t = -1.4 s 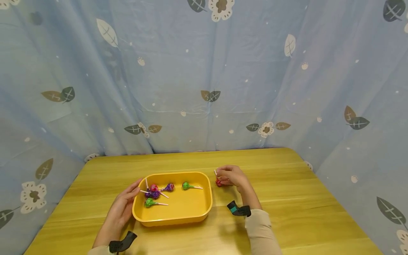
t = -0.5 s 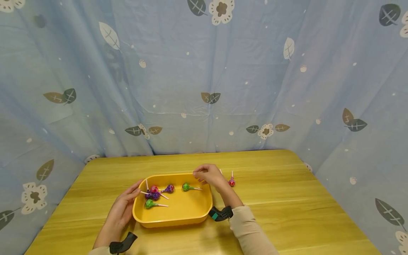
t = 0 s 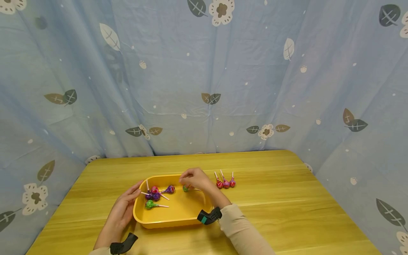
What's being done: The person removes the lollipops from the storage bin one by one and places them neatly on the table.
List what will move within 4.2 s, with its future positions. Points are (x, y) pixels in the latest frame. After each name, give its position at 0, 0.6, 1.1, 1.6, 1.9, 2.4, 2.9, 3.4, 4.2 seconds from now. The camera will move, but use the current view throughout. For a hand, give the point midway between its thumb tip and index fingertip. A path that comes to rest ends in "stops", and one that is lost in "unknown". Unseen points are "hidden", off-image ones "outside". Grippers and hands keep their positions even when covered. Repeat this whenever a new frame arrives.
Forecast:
purple lollipop: (156, 196) (156, 196) (156, 196) (155, 199) (155, 203) (154, 208) (155, 209) (162, 205) (177, 196)
right hand: (177, 181) (160, 187) (155, 192) (153, 192) (152, 198) (152, 205) (152, 210) (160, 206) (174, 195)

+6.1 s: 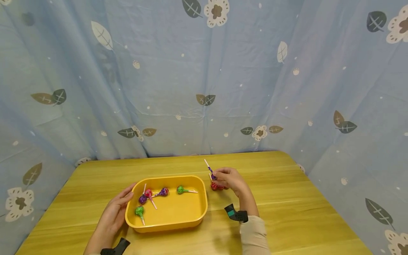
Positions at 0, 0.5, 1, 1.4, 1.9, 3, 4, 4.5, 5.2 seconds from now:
purple lollipop: (213, 176) (223, 176) (230, 177) (233, 181) (233, 183) (232, 184) hidden hidden (233, 184)
right hand: (211, 173) (222, 174) (229, 175) (231, 178) (232, 180) (231, 182) (222, 175) (202, 173) (181, 182)

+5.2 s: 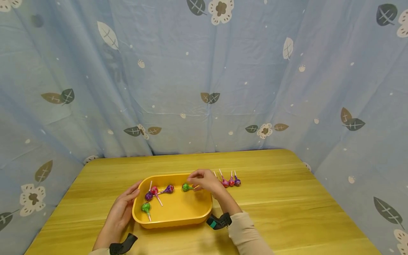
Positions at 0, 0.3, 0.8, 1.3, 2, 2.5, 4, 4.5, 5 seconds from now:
green lollipop: (147, 208) (147, 208) (147, 208) (147, 208) (147, 208) (146, 211) (155, 209) (169, 197) (183, 192)
right hand: (186, 180) (179, 182) (168, 181) (152, 189) (142, 203) (141, 210) (148, 205) (163, 193) (178, 188)

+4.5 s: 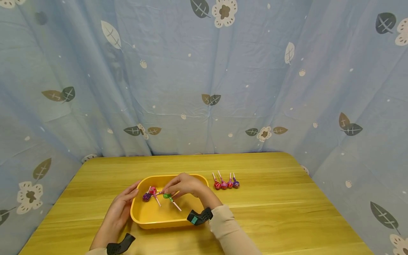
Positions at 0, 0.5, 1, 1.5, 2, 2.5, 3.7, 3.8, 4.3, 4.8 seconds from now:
green lollipop: (168, 197) (182, 193) (195, 185) (207, 180) (223, 174) (234, 171) (245, 173) (245, 173) (245, 176) (243, 180)
right hand: (162, 193) (177, 189) (191, 181) (203, 175) (220, 170) (233, 166) (246, 170) (246, 171) (246, 175) (244, 180)

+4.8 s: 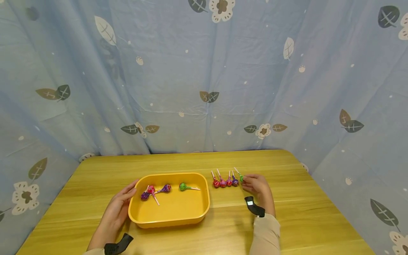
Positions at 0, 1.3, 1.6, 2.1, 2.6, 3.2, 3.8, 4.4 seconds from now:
right hand: (243, 178) (241, 180) (242, 177) (238, 173) (222, 170) (190, 171) (166, 176) (148, 186)

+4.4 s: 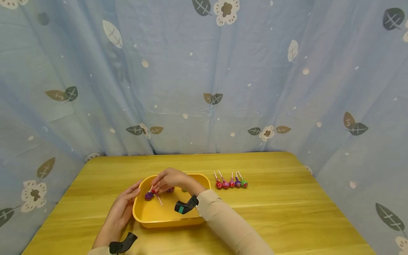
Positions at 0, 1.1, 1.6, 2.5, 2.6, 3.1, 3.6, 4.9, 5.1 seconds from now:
purple lollipop: (149, 196) (146, 200) (146, 203) (158, 198) (159, 197) (166, 193) (174, 188) (196, 181) (198, 180)
right hand: (152, 186) (144, 201) (143, 204) (156, 199) (157, 198) (163, 194) (172, 188) (194, 180) (196, 179)

